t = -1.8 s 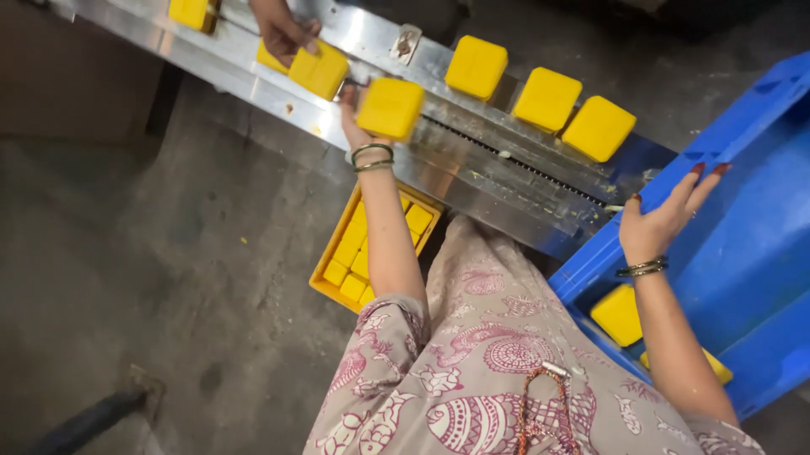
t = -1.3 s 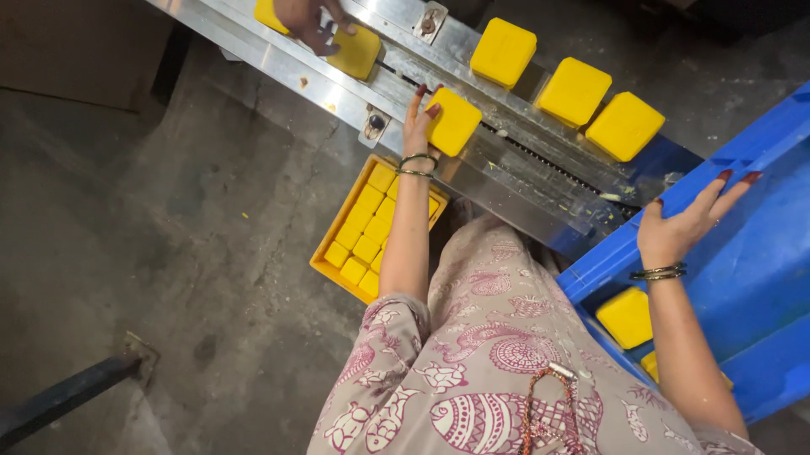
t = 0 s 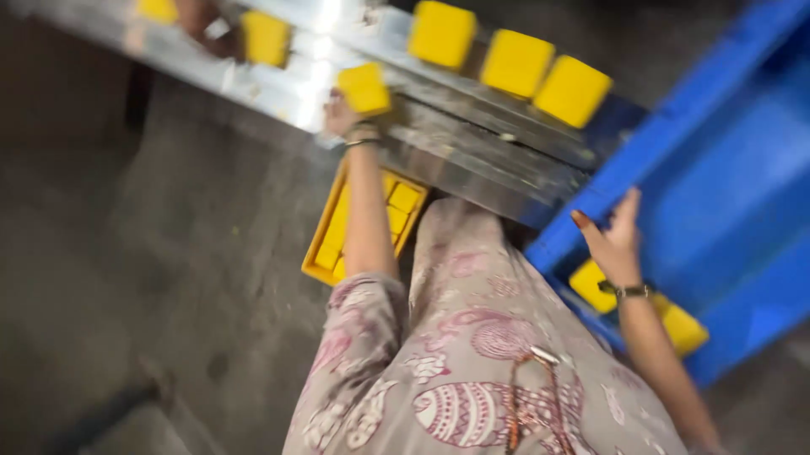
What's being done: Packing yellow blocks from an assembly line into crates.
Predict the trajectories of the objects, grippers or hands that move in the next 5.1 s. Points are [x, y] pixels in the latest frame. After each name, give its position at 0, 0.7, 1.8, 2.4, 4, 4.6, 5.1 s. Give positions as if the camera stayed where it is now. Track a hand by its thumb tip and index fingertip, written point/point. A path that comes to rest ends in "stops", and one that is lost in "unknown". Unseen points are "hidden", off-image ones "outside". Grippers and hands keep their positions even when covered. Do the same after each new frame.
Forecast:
blue plastic crate: [709, 215] [666, 198] [722, 175] [693, 175] [680, 203] stops
yellow square block: [363, 90] [286, 64] hidden hidden hidden hidden hidden
yellow square block: [594, 284] [594, 284] [594, 284] [637, 246] [549, 159] [261, 65] [292, 78]
yellow square block: hidden hidden hidden hidden [673, 166] [661, 205] [651, 242]
left hand: [327, 90]/[337, 92] [278, 72]/[252, 78] [577, 191]/[559, 111] [550, 193]/[562, 143] [539, 165]/[539, 147] [254, 71]/[237, 70] [317, 94]/[301, 82]
right hand: [576, 220]/[627, 190] [597, 214]/[639, 178] [598, 208]/[612, 178] [620, 255]/[641, 228] [691, 157]/[662, 152] unknown

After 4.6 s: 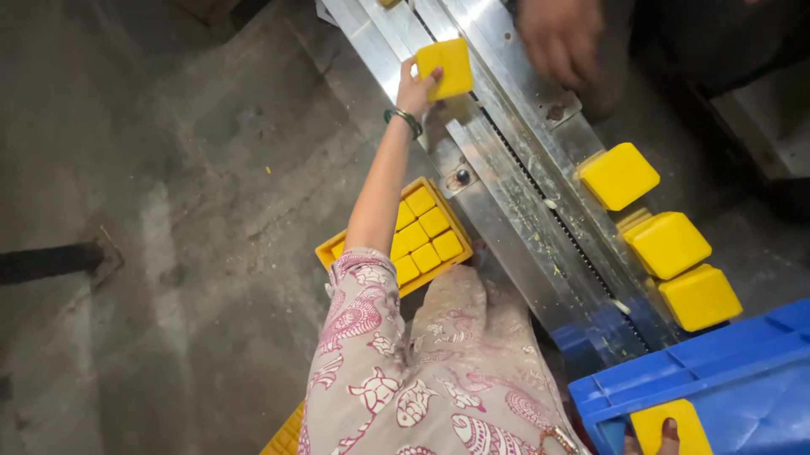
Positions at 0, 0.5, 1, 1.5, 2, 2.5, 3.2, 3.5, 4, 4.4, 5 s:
blue plastic crate: [721, 398] [721, 398] [721, 398] [721, 398] [721, 398] [721, 398] [767, 452] [731, 443] [731, 443] [731, 443] [714, 430]
yellow square block: [445, 68] [471, 104] stops
yellow square block: [702, 440] outside [676, 453] [598, 301] [522, 188] [526, 140] stops
yellow square block: outside outside outside outside outside outside outside [682, 437] [640, 411] [662, 415] [586, 344]
left hand: [439, 70]/[424, 57] [483, 132]/[479, 115] [640, 435]/[680, 406] [558, 267]/[561, 268] [507, 190]/[504, 182] [577, 349]/[603, 311] [586, 380]/[632, 371] [607, 417]/[637, 368] [592, 355]/[601, 353] [580, 329]/[592, 342] [555, 313]/[573, 303]

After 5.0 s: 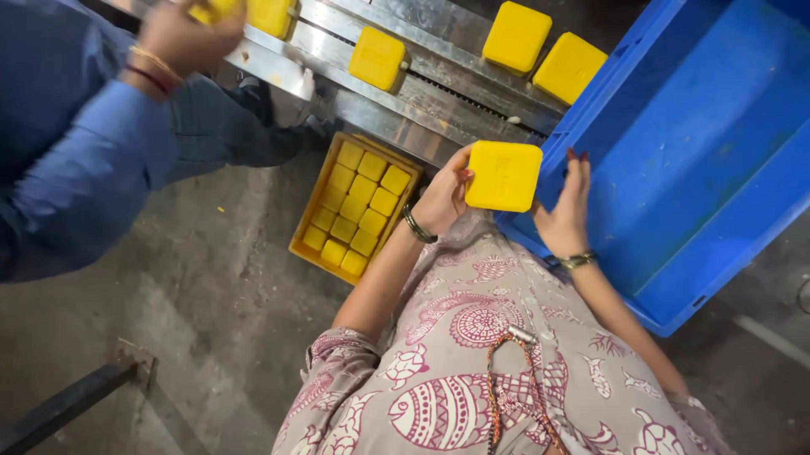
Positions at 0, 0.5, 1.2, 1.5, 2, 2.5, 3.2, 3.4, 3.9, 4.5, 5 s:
blue plastic crate: [683, 158] [723, 192] [697, 342] [633, 341] [592, 303] [555, 312] stops
yellow crate full of blocks: [354, 209] [354, 209] [354, 209] [354, 209] [354, 209] [354, 209] [354, 209] [354, 209] [368, 309] [386, 301] [405, 347]
yellow square block: [502, 176] [480, 162] [485, 179] [531, 202] [566, 181] [563, 181] [586, 100] [593, 120] [368, 87] stops
left hand: [472, 169]/[486, 146] [457, 143]/[465, 137] [491, 159]/[493, 152] [551, 183]/[551, 180] [584, 169]/[577, 156] [555, 186]/[543, 163] [464, 222]/[459, 191] [402, 252]/[392, 237] [358, 387]/[344, 393] [343, 371]/[352, 369] [277, 404]/[281, 396]
right hand: [526, 196]/[568, 151] [602, 232]/[651, 201] [660, 378]/[663, 398] [578, 366]/[589, 377] [526, 346]/[533, 341] [598, 217]/[601, 188] [582, 138]/[607, 69] [588, 149]/[606, 101] [396, 275]/[391, 268] [368, 221]/[382, 222] [426, 241]/[450, 252]

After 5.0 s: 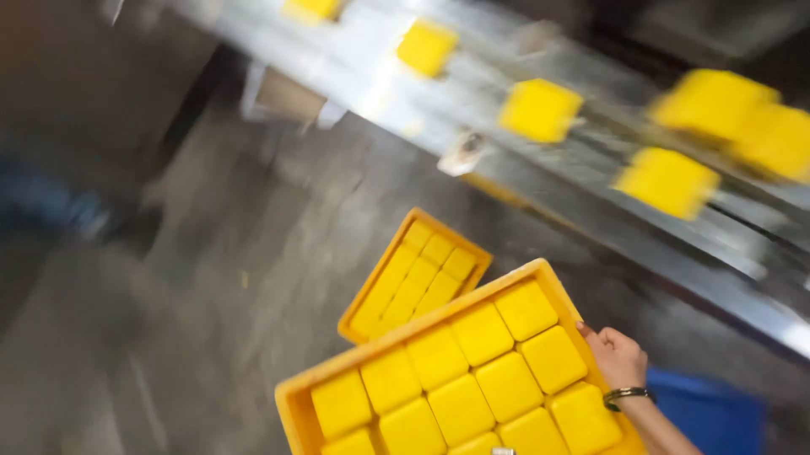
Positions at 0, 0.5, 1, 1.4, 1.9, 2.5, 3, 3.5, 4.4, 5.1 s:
yellow crate full of blocks: [462, 398] [643, 306] outside outside outside outside outside outside outside outside
left hand: [304, 379]/[306, 370] [598, 184]/[587, 165] outside outside outside outside outside outside outside [766, 188]/[788, 148]
right hand: [581, 322]/[599, 349] outside outside/[735, 449] outside/[737, 453] outside outside outside outside outside outside

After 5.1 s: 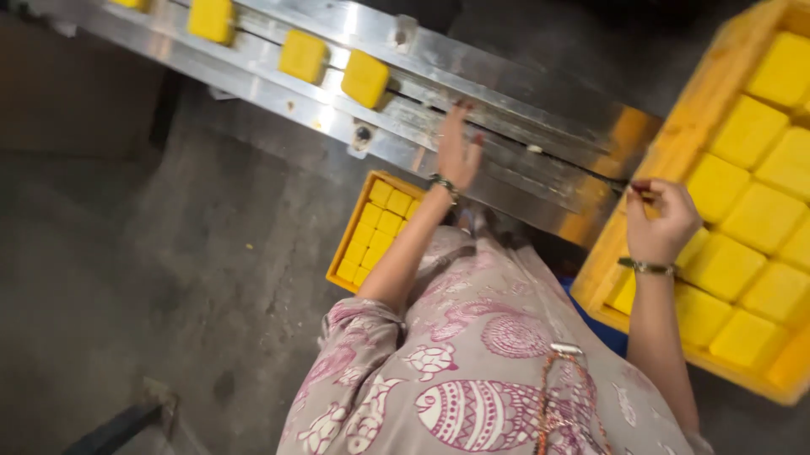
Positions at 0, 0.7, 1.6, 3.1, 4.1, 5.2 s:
yellow square block: hidden hidden [743, 126] [514, 158] [467, 123] [467, 123]
yellow square block: hidden hidden hidden hidden [762, 151] [732, 129]
left hand: [477, 138]/[465, 109] [397, 96]/[375, 60] [411, 133]/[383, 102] [492, 205]/[487, 179] [475, 187]/[474, 163] [473, 181]/[472, 158]
right hand: [637, 191]/[643, 192] [721, 183]/[786, 164] [737, 131]/[778, 113] [504, 180]/[541, 129] [766, 135]/[779, 134] [753, 124]/[758, 112]

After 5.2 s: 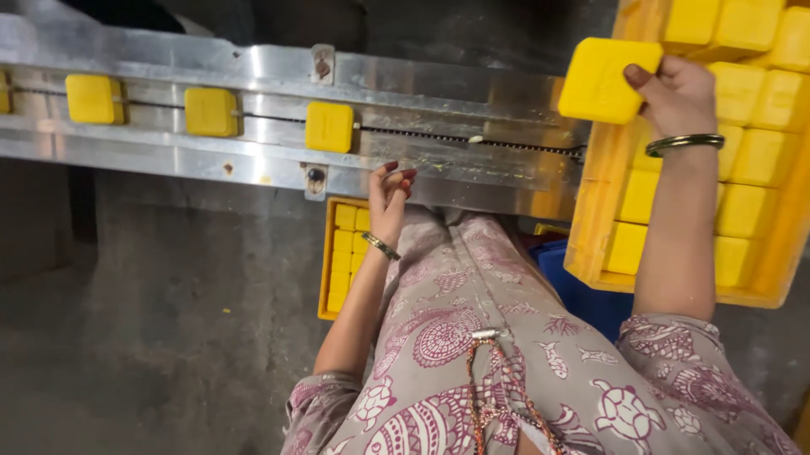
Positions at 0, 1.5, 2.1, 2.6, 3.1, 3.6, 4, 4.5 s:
yellow square block: [610, 80] [255, 224] stops
stack of yellow blocks: hidden [226, 202] [339, 258] [383, 270] [396, 270] [401, 274] [389, 290] [353, 259]
yellow square block: hidden hidden hidden hidden hidden hidden [379, 302] [420, 153]
left hand: [401, 188]/[393, 166] [147, 262]/[218, 179] [294, 282]/[248, 250] [348, 301]/[318, 252] [353, 298]/[352, 229] [359, 300]/[376, 224] [370, 301]/[388, 227] [332, 292]/[345, 228]
right hand: [629, 68]/[631, 56] [186, 148]/[221, 139] [366, 199]/[332, 203] [398, 211]/[378, 219] [409, 214]/[385, 226] [407, 230]/[394, 216] [405, 331]/[342, 284] [422, 185]/[412, 133]

